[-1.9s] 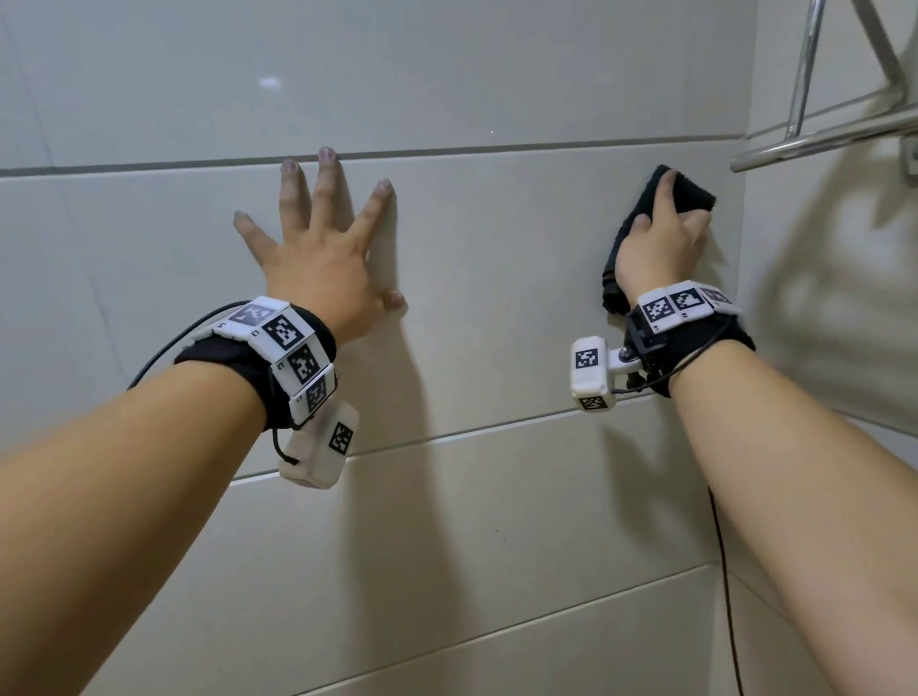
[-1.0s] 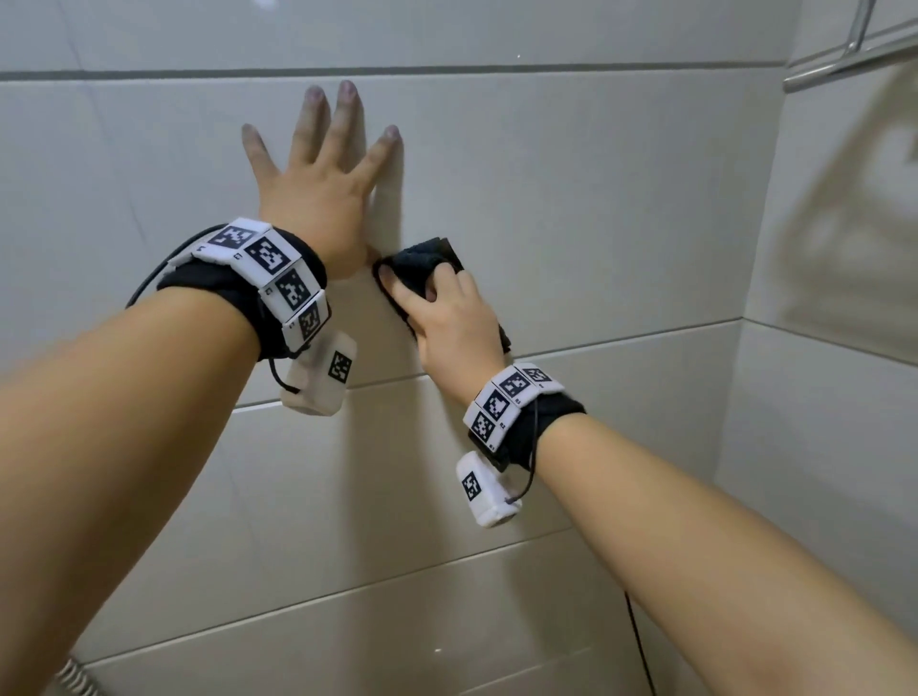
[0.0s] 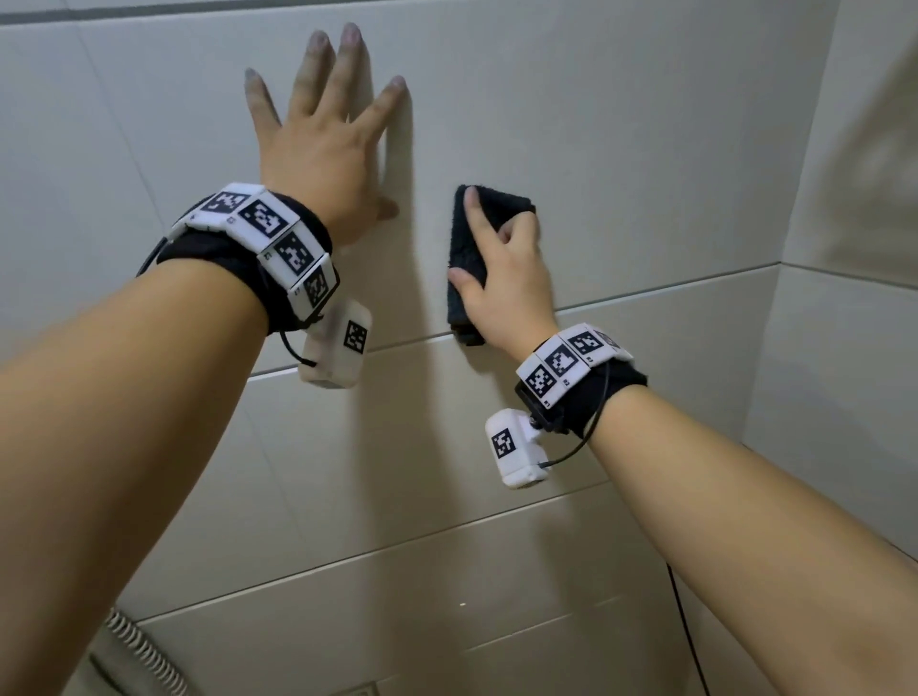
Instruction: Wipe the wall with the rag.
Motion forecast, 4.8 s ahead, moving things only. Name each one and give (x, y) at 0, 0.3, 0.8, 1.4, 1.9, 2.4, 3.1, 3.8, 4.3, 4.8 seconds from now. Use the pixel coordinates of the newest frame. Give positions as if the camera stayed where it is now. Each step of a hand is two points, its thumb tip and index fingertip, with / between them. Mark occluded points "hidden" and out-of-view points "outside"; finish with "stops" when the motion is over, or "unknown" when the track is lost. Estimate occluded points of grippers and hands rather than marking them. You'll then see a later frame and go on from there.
dark folded rag: (485, 255) (392, 280) (437, 319) (568, 303) (678, 296) (665, 301) (670, 334) (708, 339) (702, 337) (661, 358)
left hand: (393, 205)/(392, 78) (341, 230)/(316, 113) (331, 236)/(312, 114) (499, 280)/(500, 174) (503, 291)/(510, 192) stops
right hand: (451, 275)/(473, 195) (374, 308)/(365, 228) (422, 342)/(424, 269) (549, 312)/(570, 251) (671, 284)/(712, 248) (655, 287)/(695, 252) (656, 340)/(688, 290) (688, 332)/(738, 329) (690, 333)/(727, 312) (650, 379)/(658, 350)

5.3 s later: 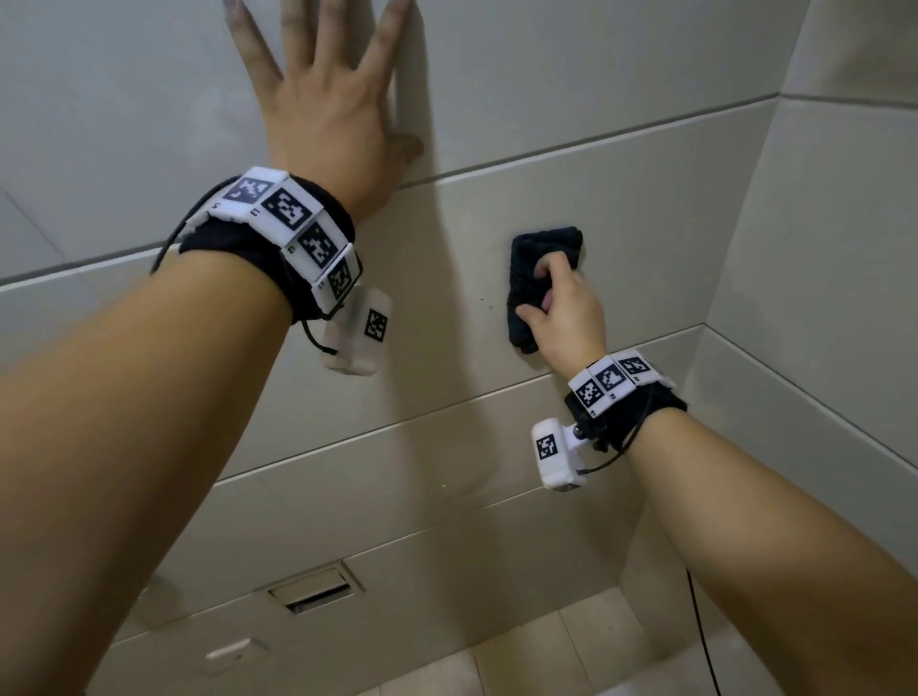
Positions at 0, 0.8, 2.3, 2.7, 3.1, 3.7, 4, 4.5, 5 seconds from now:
dark folded rag: (539, 283) (389, 316) (582, 301) (569, 288) (594, 278) (384, 321) (226, 361) (270, 321) (186, 264)
left hand: (412, 142)/outside (343, 274)/(328, 195) (447, 252)/(433, 155) (435, 260)/(434, 155) (398, 260)/(405, 171) (90, 327)/(31, 229) (34, 339)/outside (51, 337)/outside (53, 337)/outside
right hand: (524, 309)/(536, 280) (396, 353)/(389, 325) (565, 320)/(577, 299) (567, 311)/(566, 289) (577, 293)/(591, 273) (372, 346)/(376, 322) (241, 398)/(225, 372) (278, 348)/(268, 321) (215, 314)/(161, 259)

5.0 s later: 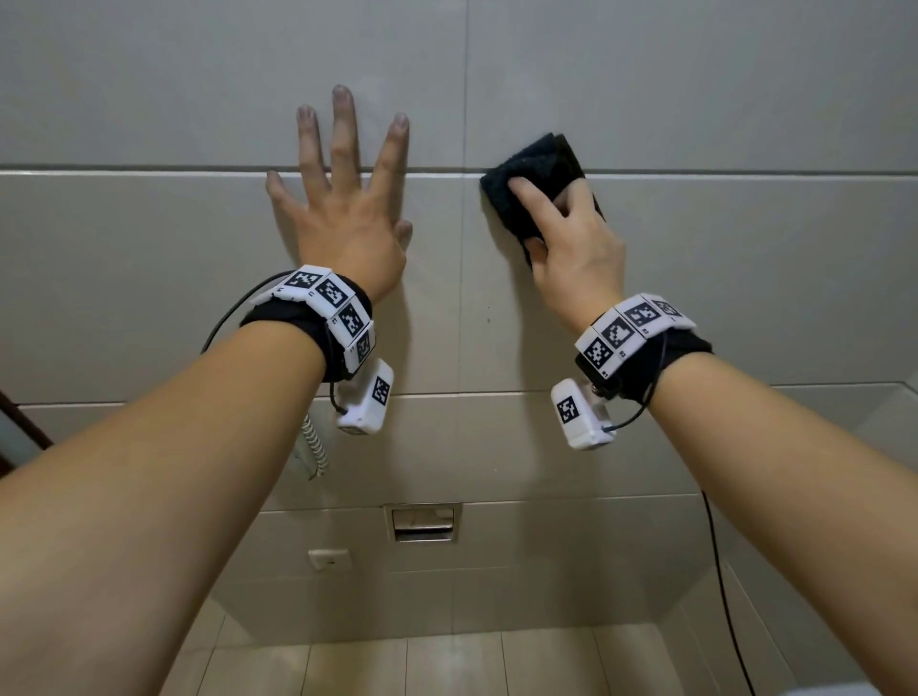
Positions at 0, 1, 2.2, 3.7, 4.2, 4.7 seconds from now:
dark folded rag: (539, 192) (520, 365) (505, 330) (836, 366) (740, 347) (549, 355)
left hand: (404, 226)/(394, 114) (398, 222)/(388, 129) (399, 221)/(391, 124) (681, 328)/(742, 266) (632, 330)/(673, 303) (496, 384)/(505, 357)
right hand: (538, 242)/(523, 183) (520, 388)/(484, 388) (508, 360)/(461, 339) (812, 376)/(866, 351) (711, 361)/(752, 327) (530, 394)/(531, 344)

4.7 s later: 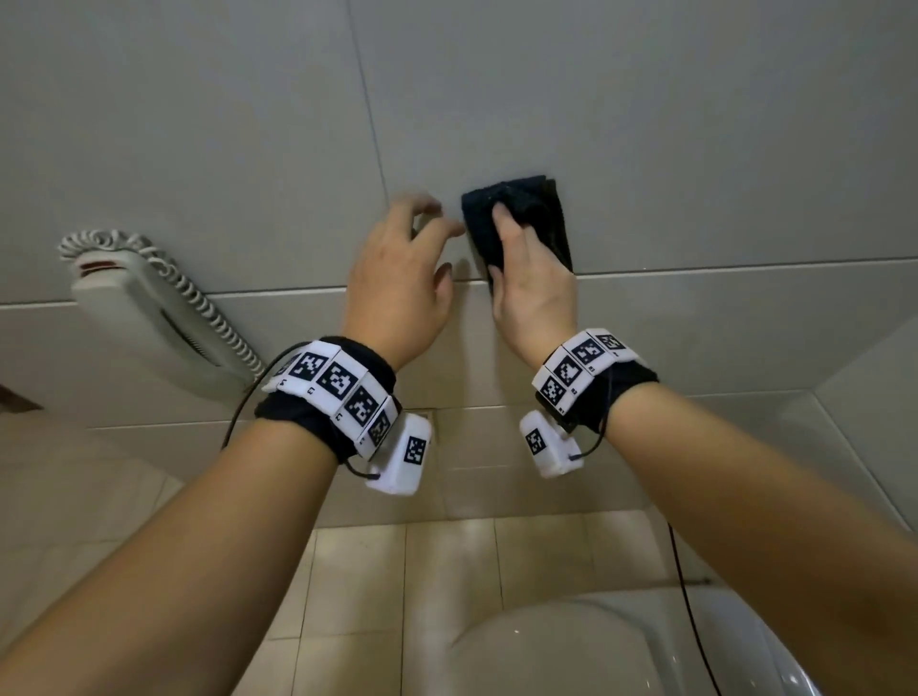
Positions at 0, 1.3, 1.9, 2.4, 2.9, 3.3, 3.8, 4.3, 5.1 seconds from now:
dark folded rag: (519, 230) (632, 235) (842, 256) (838, 258) (593, 271) (443, 279) (491, 249) (729, 50) outside
left hand: (440, 268)/(453, 231) (573, 233)/(554, 231) (781, 258)/(763, 251) (783, 261)/(755, 256) (535, 278)/(515, 286) (398, 278)/(371, 306) (474, 230)/(455, 287) (699, 12)/(651, 96) outside/(896, 116)
right hand: (494, 282)/(494, 213) (632, 285)/(588, 237) (848, 288)/(857, 280) (826, 272)/(862, 279) (603, 283)/(637, 293) (459, 287)/(487, 296) (506, 255)/(539, 266) (752, 61)/(803, 82) outside

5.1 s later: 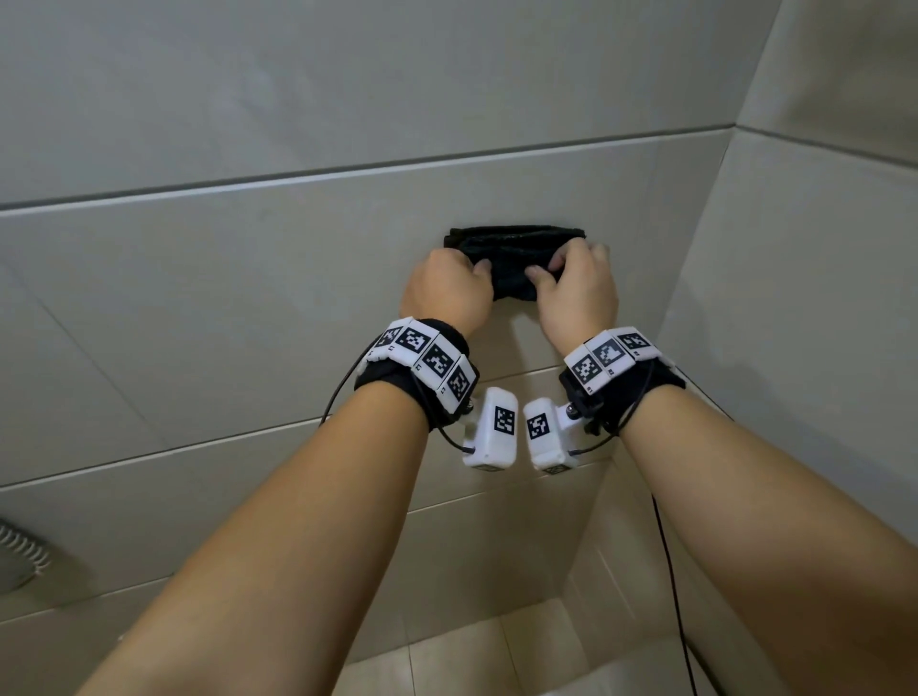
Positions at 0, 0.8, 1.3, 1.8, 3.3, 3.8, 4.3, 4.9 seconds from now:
dark folded rag: (514, 258) (443, 323) outside hidden hidden hidden hidden hidden
left hand: (484, 257)/(482, 289) (414, 324)/(397, 336) (561, 659)/(575, 584) unknown
right hand: (531, 267)/(552, 270) (481, 330)/(501, 335) outside unknown

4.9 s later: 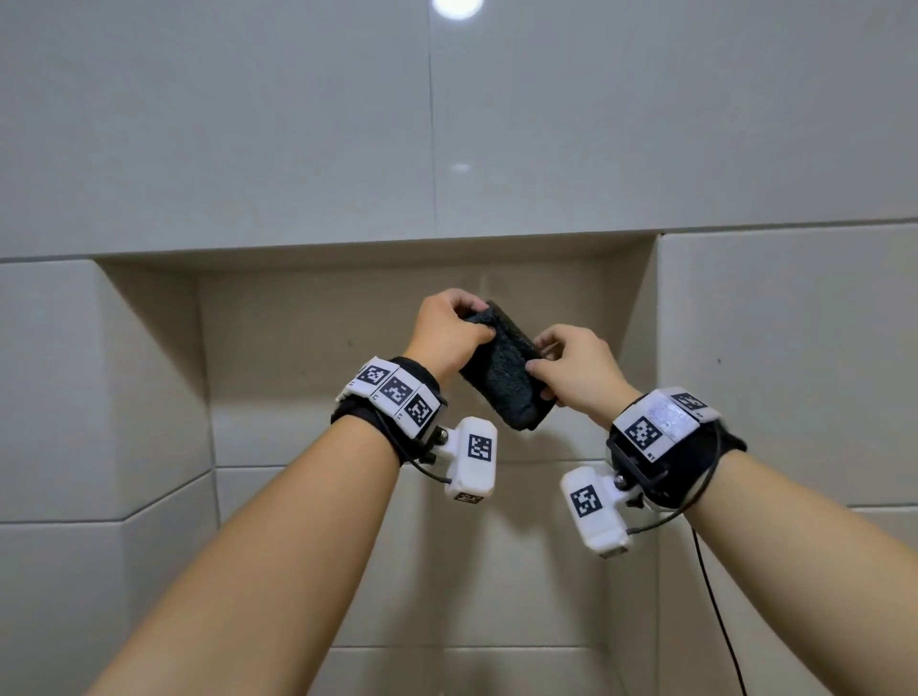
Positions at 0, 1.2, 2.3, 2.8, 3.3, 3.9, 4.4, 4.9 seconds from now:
dark folded rag: (506, 366) (507, 295) (519, 289) (518, 288) (513, 294) (507, 334) (504, 398) (499, 382)
left hand: (488, 332)/(487, 314) (478, 289)/(468, 285) (493, 306)/(498, 280) (498, 306)/(496, 281) (498, 308)/(495, 280) (492, 347)/(493, 326) (479, 412)/(484, 393) (480, 391)/(476, 366)
right hand: (532, 363)/(532, 353) (539, 316)/(529, 288) (542, 312)/(528, 280) (529, 302)/(525, 279) (521, 290)/(523, 284) (520, 346)/(514, 318) (526, 411)/(504, 389) (507, 388)/(503, 366)

